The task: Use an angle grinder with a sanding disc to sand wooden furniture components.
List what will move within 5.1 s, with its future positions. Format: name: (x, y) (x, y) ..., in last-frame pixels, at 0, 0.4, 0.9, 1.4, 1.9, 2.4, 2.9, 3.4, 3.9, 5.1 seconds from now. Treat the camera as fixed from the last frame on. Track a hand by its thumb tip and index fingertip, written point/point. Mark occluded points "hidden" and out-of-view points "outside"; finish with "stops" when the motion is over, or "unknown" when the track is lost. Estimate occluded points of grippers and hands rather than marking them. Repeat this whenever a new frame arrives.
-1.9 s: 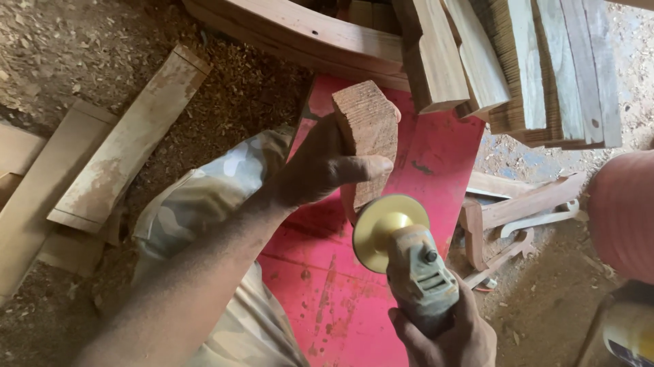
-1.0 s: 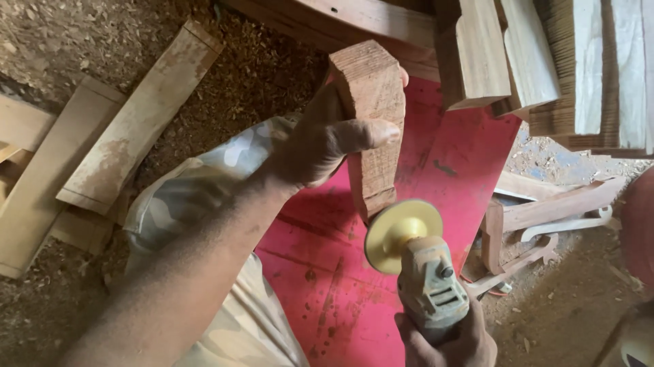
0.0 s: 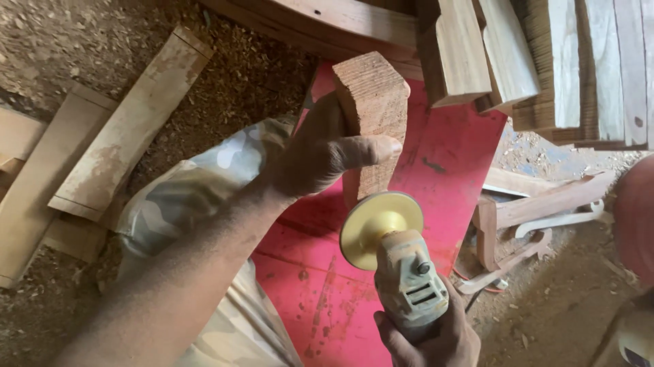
angle grinder with yellow sanding disc: (405, 267) (412, 275) (394, 280) (394, 264) (390, 246) (406, 270) (404, 245) (418, 254) (435, 279) (424, 250)
shaped reddish wooden furniture leg: (372, 126) (362, 125) (357, 123) (345, 120) (340, 117) (337, 126) (336, 124) (338, 127) (332, 134) (329, 133)
left hand: (388, 150)/(399, 116) (377, 138)/(389, 84) (367, 122)/(376, 74) (349, 109)/(357, 65) (338, 102)/(346, 62) (325, 91)/(335, 58) (327, 93)/(336, 59) (325, 92)/(333, 59) (303, 88)/(310, 68) (307, 89)/(314, 66)
right hand: (383, 318)/(436, 273) (388, 320)/(438, 280) (375, 325)/(422, 281) (373, 306)/(420, 264) (373, 294)/(417, 250) (388, 311)/(435, 272) (388, 295)/(429, 254) (403, 297)/(447, 256) (416, 322)/(462, 284) (405, 288)/(455, 250)

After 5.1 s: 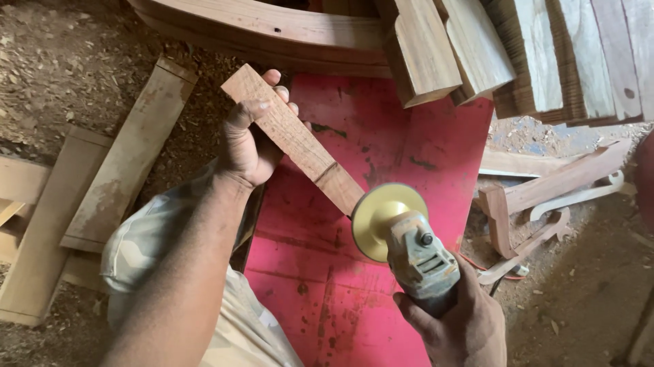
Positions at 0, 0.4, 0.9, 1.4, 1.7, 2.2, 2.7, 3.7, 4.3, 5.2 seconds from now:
angle grinder with yellow sanding disc: (414, 250) (428, 272) (379, 229) (401, 269) (420, 282) (375, 230) (415, 267) (426, 264) (438, 275) (432, 270)
shaped reddish wooden furniture leg: (298, 144) (296, 146) (298, 144) (301, 146) (299, 146) (301, 140) (314, 146) (318, 148) (355, 188) (343, 169)
left hand: (265, 104)/(273, 77) (262, 105)/(269, 80) (264, 106)/(272, 79) (263, 105)/(272, 77) (260, 105)/(270, 79) (268, 103)/(278, 77) (271, 103)/(279, 77) (276, 104)/(284, 76) (394, 244)/(388, 164) (383, 221)/(376, 154)
right hand: (396, 292)/(448, 246) (408, 313)/(456, 274) (364, 280)/(408, 229) (383, 316)/(427, 267) (402, 328)/(448, 282) (365, 282)/(410, 228) (401, 316)/(446, 267) (411, 311)/(461, 266) (421, 336)/(481, 276) (412, 330)/(470, 265)

